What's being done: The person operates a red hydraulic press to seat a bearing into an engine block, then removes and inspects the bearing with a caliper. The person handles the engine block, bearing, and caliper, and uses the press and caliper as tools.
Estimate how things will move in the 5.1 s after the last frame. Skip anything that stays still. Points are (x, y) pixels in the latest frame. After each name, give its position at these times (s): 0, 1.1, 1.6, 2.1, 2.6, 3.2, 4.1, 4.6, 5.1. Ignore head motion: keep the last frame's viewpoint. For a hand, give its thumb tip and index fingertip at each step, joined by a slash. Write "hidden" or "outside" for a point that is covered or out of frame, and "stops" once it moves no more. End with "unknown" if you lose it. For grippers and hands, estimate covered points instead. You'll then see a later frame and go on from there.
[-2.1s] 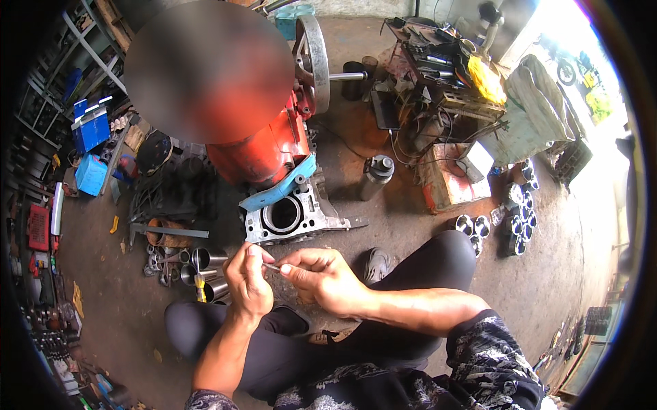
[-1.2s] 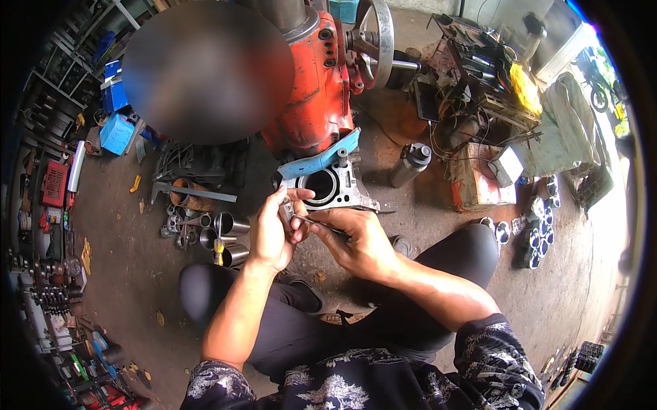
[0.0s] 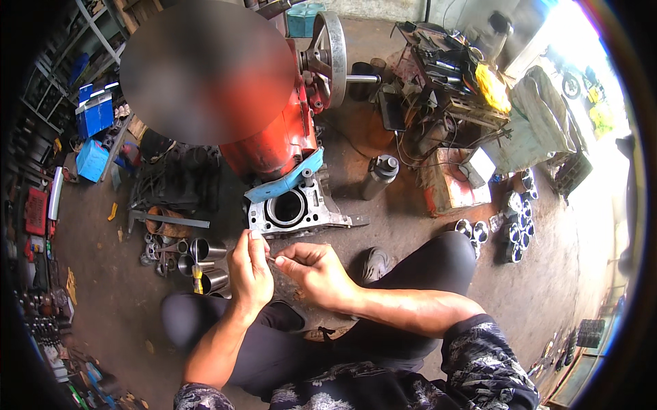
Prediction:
small cylindrical steel cutter holder: hidden (305, 348) hidden hidden hidden hidden (295, 334) stops
thin metal hex key: (272, 258) (313, 346) (308, 345) (316, 342) (317, 342) (316, 340) (308, 333) stops
left hand: (255, 233)/(262, 249) (293, 327)/(313, 331) (293, 335)/(305, 346) (302, 333)/(310, 345) (303, 333)/(312, 346) (304, 330)/(310, 343) (281, 319)/(298, 325) (284, 317)/(299, 321) (279, 323)/(295, 329)
right hand: (278, 262)/(277, 267) (327, 354)/(315, 342) (327, 363)/(311, 351) (323, 352)/(319, 349) (323, 352)/(320, 348) (322, 349)/(320, 345) (313, 339)/(314, 334) stops

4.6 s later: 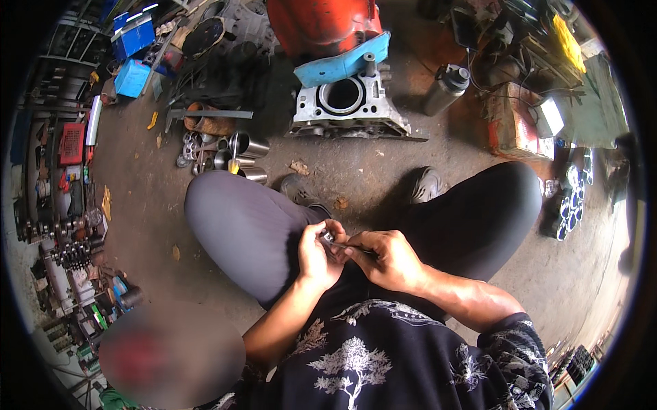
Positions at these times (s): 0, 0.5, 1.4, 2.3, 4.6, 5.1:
small cylindrical steel cutter holder: (327, 241) (326, 244) hidden hidden (368, 242) (370, 240)
thin metal hex key: (342, 245) (340, 247) (347, 253) (352, 254) hidden hidden
left hand: (319, 221)/(335, 228) (312, 226)/(328, 237) (337, 237)/(331, 254) (340, 238)/(333, 256) (372, 244)/(373, 235) (373, 240)/(376, 232)
right hand: (350, 254)/(347, 247) (349, 254)/(346, 248) (350, 261)/(344, 262) (353, 259)/(349, 263) (528, 7)/(538, 21) (530, 7)/(536, 22)

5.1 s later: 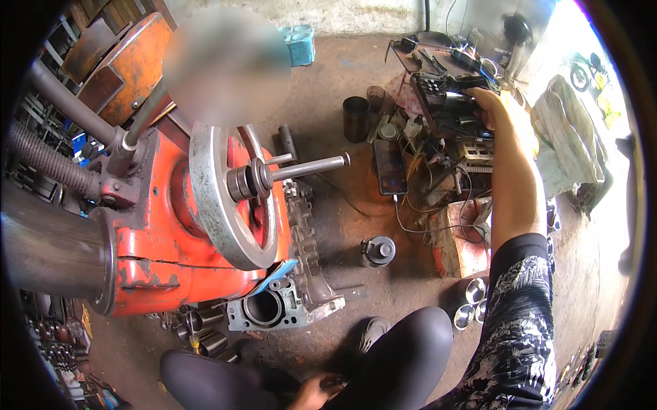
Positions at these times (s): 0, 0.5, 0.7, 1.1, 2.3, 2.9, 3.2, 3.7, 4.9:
small cylindrical steel cutter holder: (331, 383) (330, 382) (330, 383) (318, 403) (254, 338) (257, 341) (257, 340) (254, 337) (192, 367)
micrometer with dark frame and silver thimble: hidden (482, 84) (492, 95) (423, 347) (287, 352) (284, 356) (284, 355) (283, 353) (224, 405)
left hand: (334, 383)/(334, 376) (341, 386)/(337, 378) (342, 387)/(338, 380) (313, 407)/(323, 388) (257, 351)/(257, 331) (262, 347)/(253, 337) (262, 345)/(253, 336) (263, 343)/(249, 334) (171, 372)/(201, 338)
right hand: (465, 90)/(473, 106) (475, 79)/(479, 87) (477, 84)/(482, 93) (417, 368)/(440, 335) (271, 372)/(285, 370) (264, 370)/(280, 365) (263, 370)/(276, 360) (261, 369)/(276, 358) (390, 337)/(384, 329)

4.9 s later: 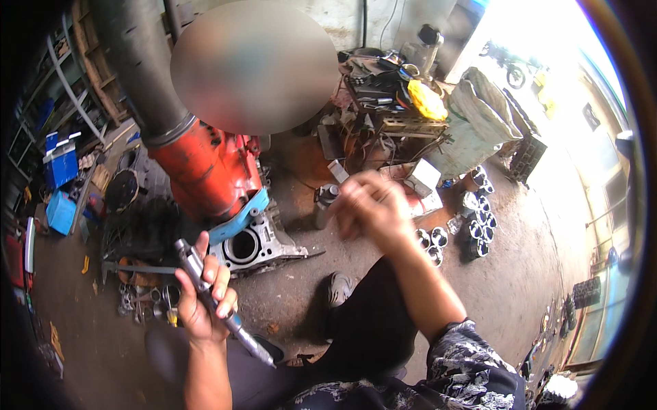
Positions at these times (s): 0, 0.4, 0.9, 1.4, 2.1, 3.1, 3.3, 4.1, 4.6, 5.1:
small cylindrical steel cutter holder: (192, 262) (239, 260) (269, 252) (265, 253) (256, 265) (244, 267) (229, 278) (236, 269) (210, 264) (195, 264)
thin metal hex key: (339, 172) hidden hidden hidden hidden (328, 181) (276, 236) (267, 277) (273, 241) (274, 263)
micrometer with dark frame and silver thimble: (221, 310) (257, 298) (278, 283) (275, 281) (268, 297) (262, 303) (247, 313) (246, 312) (232, 313) (223, 313)
left hand: (171, 268)/(204, 233) (219, 263)/(252, 237) (255, 252)/(277, 233) (248, 255)/(272, 235) (240, 264)/(264, 246) (220, 268)/(252, 231) (207, 282)/(235, 234) (210, 265)/(242, 241) (181, 264)/(222, 234) (166, 266)/(203, 234)
right hand: (347, 187)/(342, 198) (403, 104)/(408, 107) (384, 109)/(378, 105) (384, 101)/(386, 97) (400, 102)/(399, 105) (329, 205)/(328, 202) (276, 252)/(275, 246) (257, 284)/(248, 283) (278, 248)/(262, 242) (271, 267)/(264, 263)

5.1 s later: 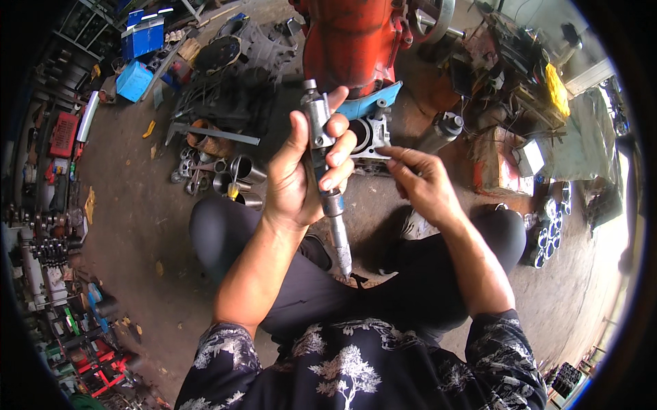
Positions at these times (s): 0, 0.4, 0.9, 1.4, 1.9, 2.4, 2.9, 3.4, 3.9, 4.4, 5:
small cylindrical steel cutter holder: (319, 121) (297, 119) (343, 139) (362, 155) (409, 184) (410, 173) (411, 174) (413, 175) (415, 176) stops
thin metal hex key: (390, 161) (375, 165) (383, 164) (503, 71) hidden hidden hidden hidden hidden hidden hidden
micrometer with dark frame and silver thimble: (328, 190) (316, 179) (347, 183) (360, 195) (397, 204) (399, 193) (399, 193) (399, 192) (399, 194) stops
left hand: (280, 111)/(343, 91) (263, 111)/(319, 86) (329, 128)/(352, 105) (355, 150)/(372, 126) (412, 185)/(412, 170) (413, 173)/(411, 167) unknown
right hand: (388, 164)/(377, 158) (376, 175)/(363, 162) (397, 172)/(382, 170) (511, 77)/(506, 68) (481, 102)/(479, 86) (473, 98)/(469, 85) (466, 95)/(461, 83) (469, 94)/(466, 83) (466, 96)/(461, 84) (471, 98)/(467, 85) (471, 98)/(468, 83)

